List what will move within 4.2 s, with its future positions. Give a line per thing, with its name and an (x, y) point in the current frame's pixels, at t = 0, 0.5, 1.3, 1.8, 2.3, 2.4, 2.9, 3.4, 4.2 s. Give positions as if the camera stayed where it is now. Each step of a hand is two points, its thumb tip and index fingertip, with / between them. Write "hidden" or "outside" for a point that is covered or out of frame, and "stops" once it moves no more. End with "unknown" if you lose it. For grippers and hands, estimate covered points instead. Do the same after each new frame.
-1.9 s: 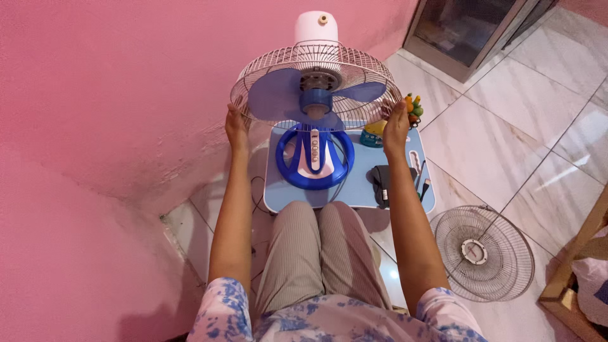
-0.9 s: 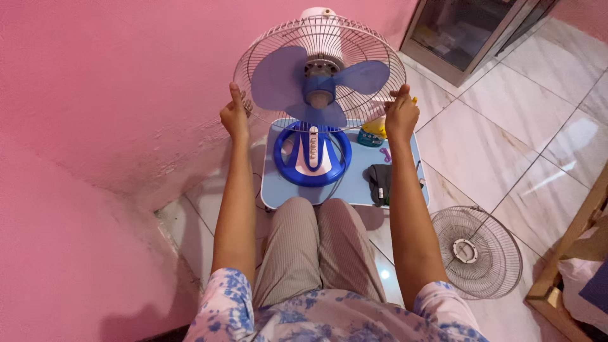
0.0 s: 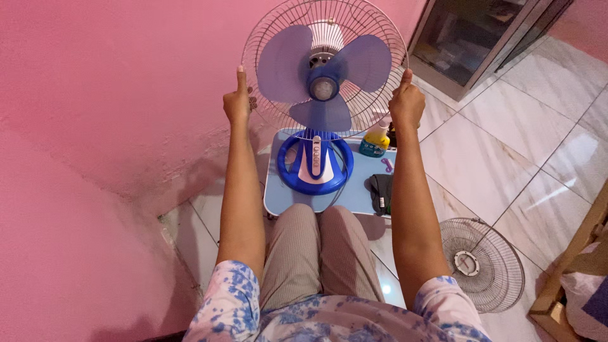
left hand: (241, 68)/(251, 94) (243, 57)/(251, 85) (242, 58)/(251, 87) (242, 76)/(252, 92) (275, 121)/(280, 124) (282, 127)/(287, 129) (302, 147)/(308, 149) (317, 161)/(323, 160) (380, 180)/(384, 181)
right hand: (409, 69)/(393, 98) (404, 55)/(391, 91) (403, 56)/(391, 92) (393, 80)/(400, 82) (351, 117)/(348, 121) (345, 123)/(344, 127) (338, 139)/(336, 139) (345, 158)/(342, 157) (397, 179)/(396, 176)

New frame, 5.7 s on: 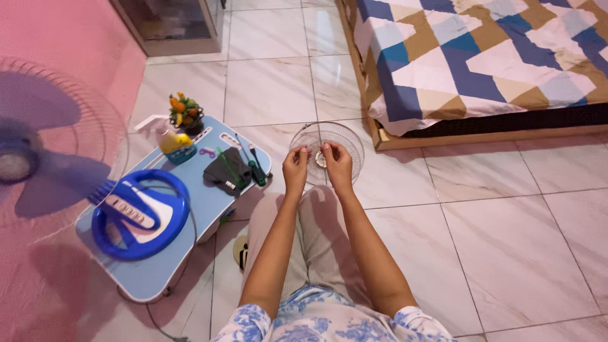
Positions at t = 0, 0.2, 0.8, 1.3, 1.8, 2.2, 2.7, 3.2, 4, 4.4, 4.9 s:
round wire front fan grille: (323, 158) (323, 158) (323, 158) (323, 158) (323, 158) (320, 144) (322, 141) (322, 133) (279, 99) (237, 90) (209, 78)
left hand: (303, 150)/(306, 147) (307, 137)/(309, 136) (305, 124)/(306, 128) (295, 141)/(295, 145) (290, 145)/(278, 146) (288, 149)/(282, 146) (290, 149)/(287, 148) (289, 141)/(286, 139) (239, 135)/(231, 132) (205, 153)/(193, 149) (178, 154)/(163, 151)
right hand: (326, 146)/(324, 144) (333, 133)/(331, 133) (333, 119)/(333, 123) (331, 134)/(336, 137) (338, 142)/(349, 144) (340, 155)/(351, 158) (346, 153)/(351, 150) (349, 147)/(351, 144) (326, 124)/(330, 115) (300, 117)/(304, 104) (283, 109)/(287, 94)

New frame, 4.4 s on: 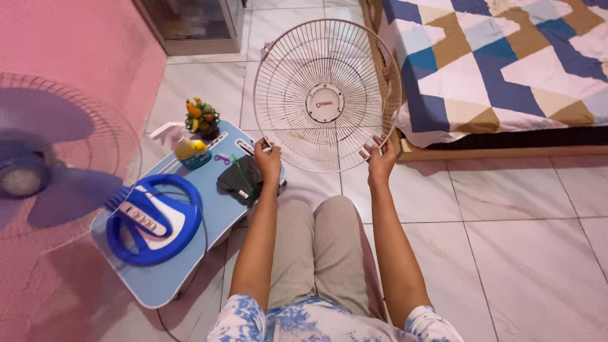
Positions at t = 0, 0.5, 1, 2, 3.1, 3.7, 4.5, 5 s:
round wire front fan grille: (325, 103) (308, 85) (289, 80) (193, 121) (202, 162) (207, 169) (203, 171) (201, 173)
left hand: (276, 147)/(267, 139) (256, 140)/(246, 133) (236, 144)/(226, 136) (153, 207)/(137, 203) (164, 229)/(154, 225) (168, 231)/(159, 229) stops
right hand: (374, 146)/(381, 136) (364, 134)/(372, 121) (349, 130)/(357, 117) (269, 155)/(273, 140) (268, 185)/(270, 171) (270, 188)/(272, 176) stops

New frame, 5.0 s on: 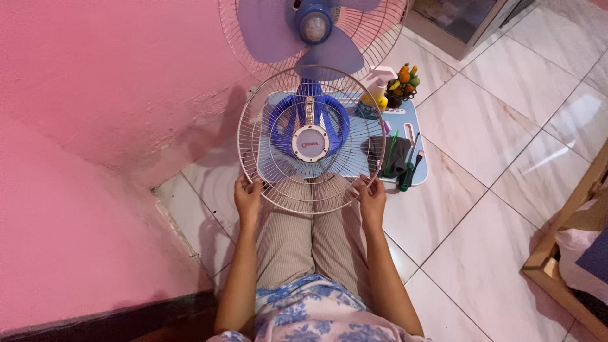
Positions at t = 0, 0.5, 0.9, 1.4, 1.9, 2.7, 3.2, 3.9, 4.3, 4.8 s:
round wire front fan grille: (310, 143) (312, 144) (318, 145) (310, 150) (313, 148) (307, 162) (310, 170) (309, 182) (313, 185) (316, 187)
left hand: (257, 180)/(249, 176) (258, 176)/(238, 168) (305, 160)/(297, 152) (342, 153)/(338, 143) (322, 152)/(318, 142) (317, 158)/(315, 148) (315, 163)/(311, 153) (340, 161)/(336, 150) (346, 159)/(343, 147) (378, 156)/(376, 147)
right hand: (362, 184)/(369, 176) (363, 182)/(380, 173) (389, 172)/(404, 163) (373, 168)/(376, 160) (374, 168)/(379, 162) (372, 174)/(372, 167) (373, 180)/(373, 172) (367, 182)/(384, 171) (375, 193)/(384, 175) (378, 182)/(398, 170)

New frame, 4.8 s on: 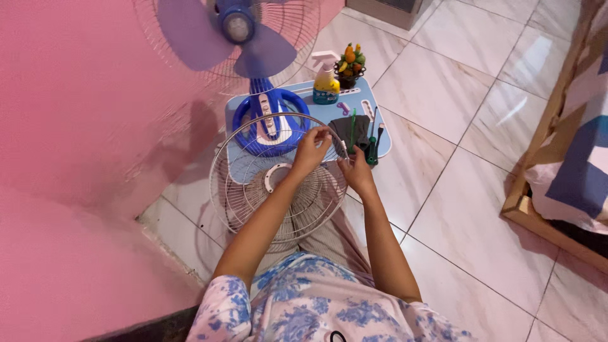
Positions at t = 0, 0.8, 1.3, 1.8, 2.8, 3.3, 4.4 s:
small black brush: (379, 136) (379, 136) (379, 136) (379, 137) (391, 128) (405, 70) (298, 133)
left hand: (330, 136)/(327, 128) (381, 116)/(388, 119) (376, 136)/(379, 143) (373, 144)/(378, 149) (380, 130)/(384, 135) (386, 89)/(385, 92) (222, 158)/(216, 165)
right hand: (339, 161)/(356, 146) (395, 118)/(396, 118) (382, 142)/(383, 144) (377, 148)/(382, 155) (392, 133)/(390, 137) (397, 93)/(398, 96) (316, 142)/(314, 141)

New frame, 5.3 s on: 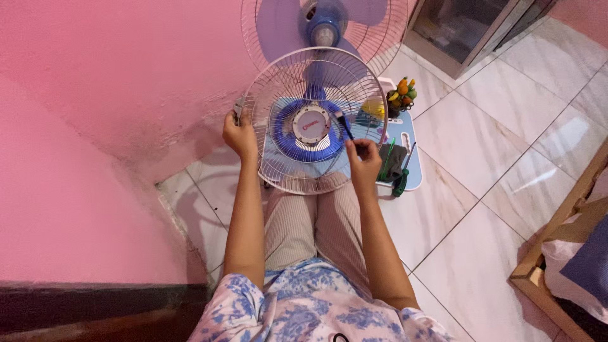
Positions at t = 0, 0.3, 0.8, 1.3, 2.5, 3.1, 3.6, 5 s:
small black brush: (347, 129) (329, 131) (320, 134) (324, 132) (323, 133) (328, 128) (315, 136) (327, 123)
right hand: (350, 142)/(354, 144) (339, 143)/(343, 135) (321, 143)/(320, 138) (323, 140)/(323, 132) (324, 143)/(323, 136) (330, 144)/(329, 136) (321, 144)/(319, 140) (326, 139)/(328, 130)

